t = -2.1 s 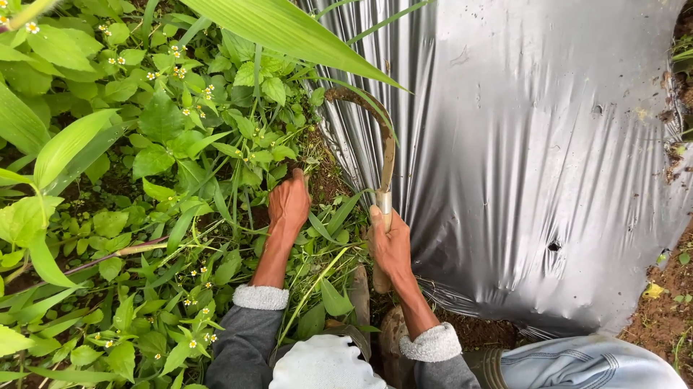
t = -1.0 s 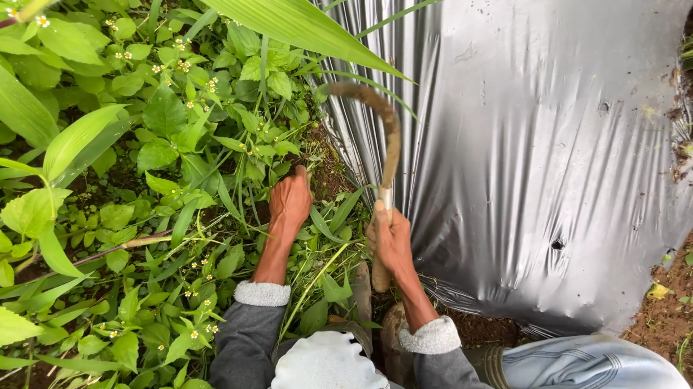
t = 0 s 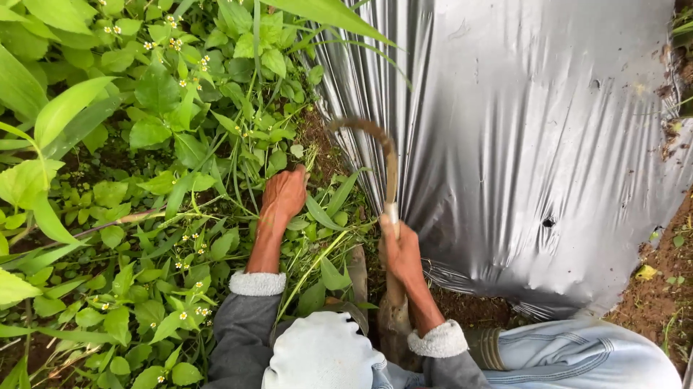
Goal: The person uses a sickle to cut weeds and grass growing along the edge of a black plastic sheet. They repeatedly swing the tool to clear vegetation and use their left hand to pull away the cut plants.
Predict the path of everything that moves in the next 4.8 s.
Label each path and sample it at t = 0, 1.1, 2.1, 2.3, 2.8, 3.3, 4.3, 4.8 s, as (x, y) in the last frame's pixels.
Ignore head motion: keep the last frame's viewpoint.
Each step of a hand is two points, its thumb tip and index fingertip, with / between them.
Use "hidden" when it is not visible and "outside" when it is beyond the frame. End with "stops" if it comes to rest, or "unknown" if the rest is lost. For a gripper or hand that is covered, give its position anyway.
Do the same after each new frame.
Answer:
curved sickle with wooden handle: (391, 203) (374, 212) (420, 145) (400, 125) (392, 174) (380, 155) (376, 157) (352, 179)
bunch of leafy green weeds: (295, 164) (281, 175) (316, 215) (315, 223) hidden hidden hidden hidden
left hand: (303, 187)/(300, 190) (291, 190)/(291, 172) (323, 223)/(328, 208) (326, 224)/(325, 203) (294, 145)/(292, 124) (293, 158)/(290, 160) (267, 178)/(269, 180) (271, 174)/(256, 149)
right hand: (379, 224)/(378, 245) (374, 219)/(376, 247) (438, 186)/(446, 168) (419, 173)/(420, 168) (390, 199)/(386, 219) (379, 187)/(374, 207) (375, 186)/(371, 208) (361, 196)/(356, 216)

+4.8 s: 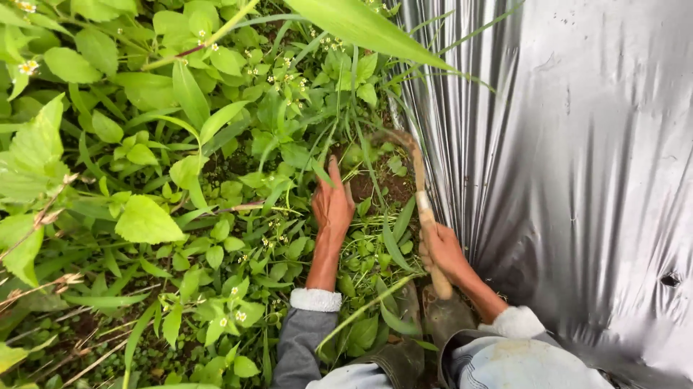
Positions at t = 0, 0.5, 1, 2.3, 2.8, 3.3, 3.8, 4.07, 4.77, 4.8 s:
curved sickle with wooden handle: (421, 198) (430, 179) (399, 188) (398, 169) (397, 195) (390, 166) (378, 182) (366, 177) (372, 182) (371, 191)
left hand: (346, 186)/(338, 163) (345, 204)/(348, 196) (350, 216)/(345, 213) (349, 211)/(346, 202) (346, 212)/(345, 197) (351, 212)/(356, 195) (345, 208)/(347, 201) (346, 204)/(351, 198) (365, 193)/(361, 178) (361, 192)/(357, 176)
right hand: (429, 216)/(422, 235) (429, 204)/(423, 226) (408, 204)/(404, 224) (404, 190)/(397, 213) (405, 209)/(405, 234) (393, 187)/(389, 212) (385, 195)/(389, 221) (370, 184)/(369, 204) (378, 197)/(374, 219) (379, 207)/(377, 230)

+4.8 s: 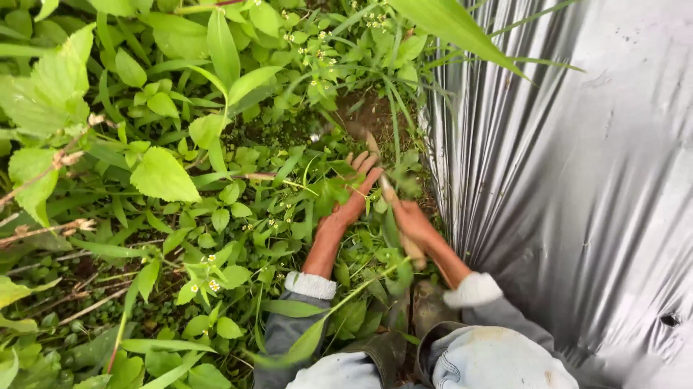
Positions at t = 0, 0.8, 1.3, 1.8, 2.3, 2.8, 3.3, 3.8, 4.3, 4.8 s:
curved sickle with wooden handle: (384, 182) (399, 224) (399, 193) (407, 234) (439, 193) (468, 162) (454, 164) (482, 158) (450, 180) (454, 198)
long grass stalk with narrow leaves: (355, 292) (355, 292) (355, 292) (355, 292) (362, 272) (363, 230) (336, 196) hidden hidden hidden
left hand: (374, 181)/(372, 164) (333, 189)/(329, 182) (338, 186)/(329, 175) (347, 203)/(343, 196) (368, 204)/(375, 173) (365, 274)/(367, 230) (438, 236)/(447, 214) (385, 199)/(374, 201) (368, 190)/(360, 182) (368, 194)/(361, 185)
right hand: (390, 199)/(383, 222) (420, 234)/(408, 251) (402, 216)/(404, 242) (416, 238)/(412, 260) (440, 218)/(432, 237) (435, 197)/(447, 205) (433, 193)/(434, 205) (458, 192)/(455, 196) (439, 208)/(435, 216) (439, 229)/(436, 234)

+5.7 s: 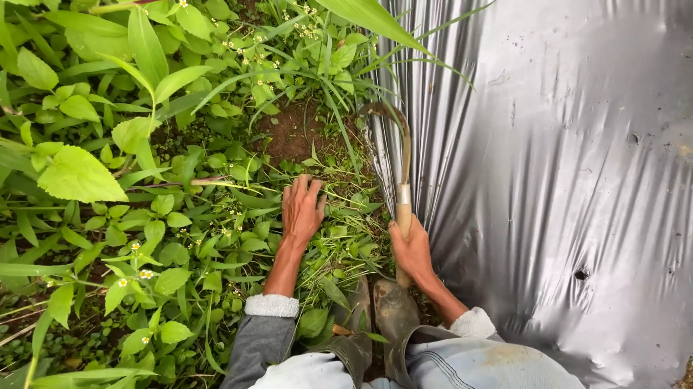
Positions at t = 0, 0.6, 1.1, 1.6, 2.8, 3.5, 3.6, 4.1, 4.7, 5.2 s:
curved sickle with wooden handle: (404, 191) (404, 200) (401, 205) (413, 209) (381, 181) (376, 170) (382, 182) (392, 152) (354, 119) (364, 154)
left hand: (323, 199)/(320, 191) (324, 199)/(321, 192) (326, 198)/(324, 190) (363, 190)/(367, 160) (324, 193)/(321, 178) (322, 186)/(316, 180) (323, 187)/(316, 179) (326, 197)/(316, 171) (339, 156)/(352, 132) (317, 120)/(292, 89)
right hand: (390, 230)/(392, 234) (392, 232)/(397, 238) (392, 238)/(396, 242) (400, 246)/(405, 252) (378, 202)/(375, 218) (368, 191)/(368, 208) (371, 201)/(371, 219) (378, 178)/(376, 194) (353, 146)/(347, 161) (359, 178)/(352, 191)

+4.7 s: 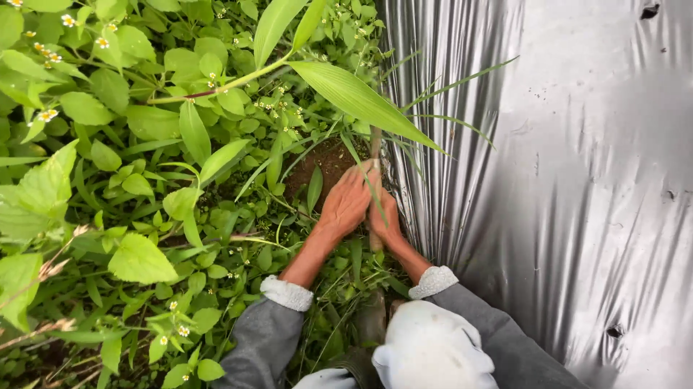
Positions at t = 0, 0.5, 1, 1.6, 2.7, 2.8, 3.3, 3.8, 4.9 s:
curved sickle with wooden handle: (375, 162) (383, 195) (384, 168) (375, 210) (388, 203) (390, 194) (388, 178) (388, 197) (394, 214)
handful of thin grass and weeds: hidden (326, 146) (331, 155) (321, 160) (330, 210) (332, 203) stops
left hand: (360, 196)/(372, 173) (339, 162)/(316, 134) (330, 169)/(327, 173) (316, 170)/(317, 179) (319, 235)/(321, 236) stops
right hand: (373, 188)/(367, 201) (378, 218)/(372, 230) (383, 189)/(373, 204) (379, 230)/(374, 250) (381, 216)/(374, 230) (383, 214)/(376, 227) (382, 207)/(376, 222) (381, 216)/(376, 233) (387, 238)/(386, 254)

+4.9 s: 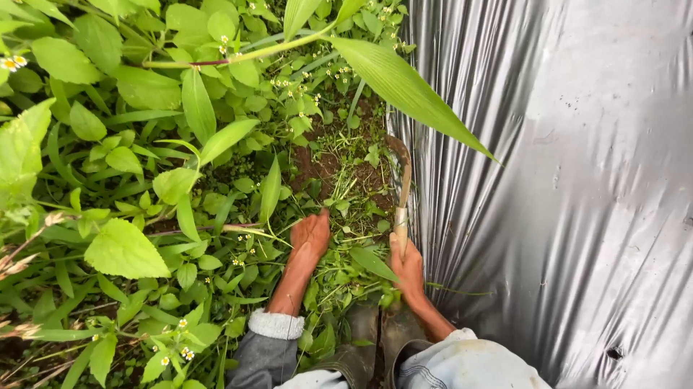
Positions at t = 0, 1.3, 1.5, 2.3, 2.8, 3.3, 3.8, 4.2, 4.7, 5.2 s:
curved sickle with wooden handle: (402, 214) (384, 176) (388, 191) (375, 202) (369, 177) (363, 152) (342, 168) (341, 168) (356, 205) (367, 199)
handful of thin grass and weeds: (338, 198) (340, 196) (342, 200) (337, 212) hidden hidden hidden hidden hidden hidden
left hand: (322, 230)/(323, 231) (325, 232)/(325, 223) (328, 232)/(327, 227) (314, 211)/(320, 178) (319, 216)/(324, 198) (316, 221)/(321, 212) (317, 220)/(320, 211) (321, 222)/(323, 215) (322, 223)/(325, 214) (318, 216)/(319, 220)
right hand: (393, 239)/(390, 255) (384, 201)/(374, 222) (386, 208)/(375, 228) (381, 224)/(373, 243) (372, 198)/(364, 218) (363, 176)/(353, 194) (347, 180)/(343, 206) (346, 178)/(341, 204) (362, 216)/(361, 244) (371, 216)/(366, 236)

